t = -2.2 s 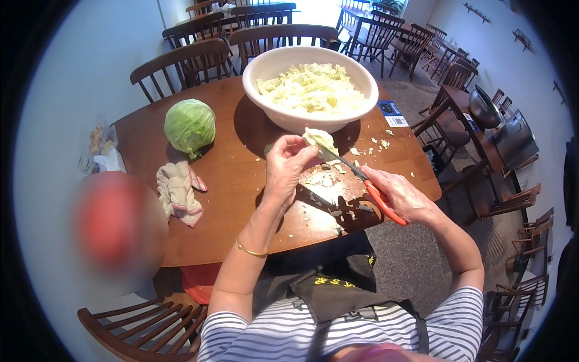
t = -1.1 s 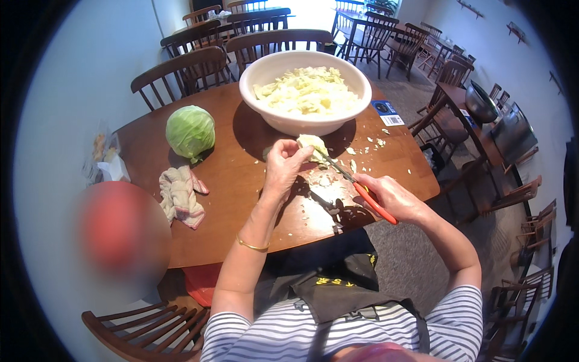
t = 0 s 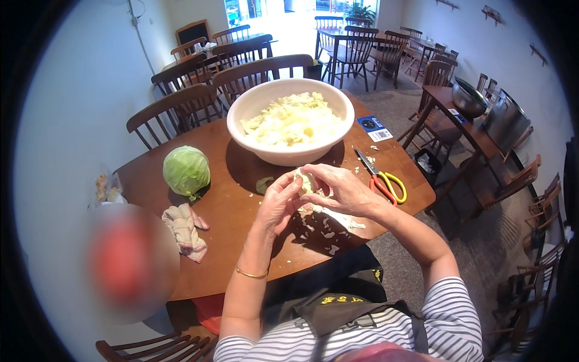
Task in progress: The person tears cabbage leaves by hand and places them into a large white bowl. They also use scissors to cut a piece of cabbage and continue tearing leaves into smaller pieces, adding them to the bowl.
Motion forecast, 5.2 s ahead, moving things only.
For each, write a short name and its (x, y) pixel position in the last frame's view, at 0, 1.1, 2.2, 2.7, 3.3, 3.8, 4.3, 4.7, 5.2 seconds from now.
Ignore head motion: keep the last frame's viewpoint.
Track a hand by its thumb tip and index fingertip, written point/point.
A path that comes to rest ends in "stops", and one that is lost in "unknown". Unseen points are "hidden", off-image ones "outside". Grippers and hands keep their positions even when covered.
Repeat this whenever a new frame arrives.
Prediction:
small pale cabbage piece: (305, 183) (287, 180) (288, 176) (286, 176) (274, 175) (285, 175) (278, 172) (278, 173) (277, 180)
left hand: (298, 178)/(305, 172) (287, 180)/(287, 168) (282, 173)/(284, 175) (288, 179)/(290, 177) (271, 174)/(276, 167) (286, 177)/(284, 172) (277, 178)/(274, 168) (281, 174)/(278, 171) (279, 180)/(279, 176)
right hand: (306, 200)/(305, 170) (298, 170)/(287, 165) (290, 174)/(291, 171) (294, 177)/(288, 170) (321, 150)/(308, 155) (294, 168)/(292, 171) (304, 158)/(298, 168) (288, 175)/(289, 180) (291, 184)/(287, 192)

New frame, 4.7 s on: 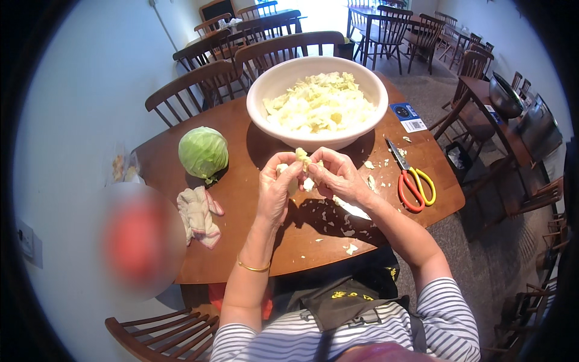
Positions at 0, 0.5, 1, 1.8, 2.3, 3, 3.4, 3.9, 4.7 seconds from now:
small pale cabbage piece: (299, 163) (297, 171) (298, 169) (286, 178) (289, 164) (303, 161) (295, 161) (306, 168) (302, 157)
left hand: (302, 164)/(299, 160) (299, 172)/(300, 167) (300, 168)/(300, 164) (304, 180)/(302, 168) (296, 167)/(295, 151) (302, 168)/(303, 153) (297, 164)/(292, 153) (311, 172)/(304, 163) (292, 156)/(300, 148)
right hand: (310, 167)/(311, 171) (312, 177)/(308, 185) (305, 176)/(304, 185) (312, 173)/(306, 184) (320, 103)/(322, 83) (325, 138)/(317, 146) (308, 155)/(306, 164) (307, 155)/(306, 160) (367, 102)/(352, 97)

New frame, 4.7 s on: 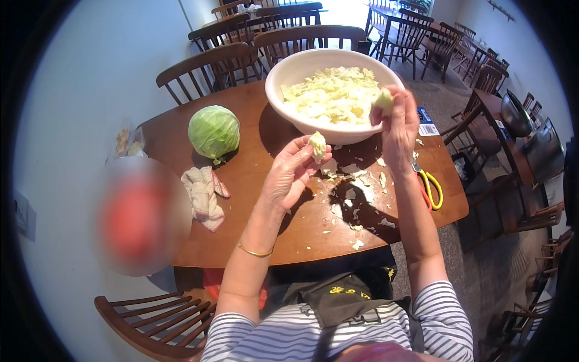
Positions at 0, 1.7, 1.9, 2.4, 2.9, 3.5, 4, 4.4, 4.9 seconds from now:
small pale cabbage piece: (318, 147) (329, 153) (329, 153) (321, 160) (325, 161) (327, 157) (373, 86) hidden hidden
left hand: (308, 145)/(316, 137) (321, 154)/(322, 152) (323, 161)/(322, 155) (308, 149)/(311, 149) (315, 152)/(322, 153) (320, 156)/(322, 146) (259, 129)/(261, 120) (239, 131)/(239, 126) (250, 121)/(229, 113)
right hand: (390, 99)/(375, 92) (324, 155)/(324, 151) (322, 155)/(322, 152) (316, 160)/(321, 166) (328, 143)/(325, 162) (329, 143)/(320, 159) (356, 78)/(359, 70) (287, 180)/(287, 170) (365, 162)/(358, 158)

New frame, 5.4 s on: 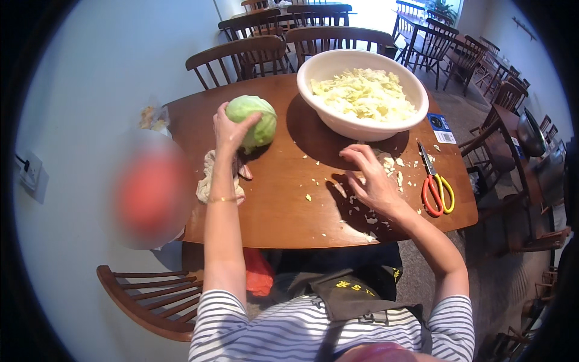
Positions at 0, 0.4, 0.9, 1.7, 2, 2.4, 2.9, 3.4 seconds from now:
whole green cabbage: (252, 122) (261, 138) (312, 172) (335, 184) (333, 180) (324, 173) (321, 173) (304, 162)
large green outer cabbage leaf: hidden hidden hidden hidden (339, 191) (357, 205) (347, 196) (352, 186)
left hand: (257, 115)/(225, 105) (244, 114)/(240, 116) (294, 132)/(294, 146) (348, 139)/(334, 152) (340, 136)/(334, 146) (314, 131)/(324, 143) (335, 169)/(312, 134) (300, 143)/(301, 128)
right hand: (350, 175)/(345, 155) (266, 147)/(284, 123) (328, 162)/(334, 160) (353, 178)/(359, 152) (367, 189)/(372, 176) (388, 209)/(394, 207) (372, 208)/(352, 174) (381, 193)/(375, 187)

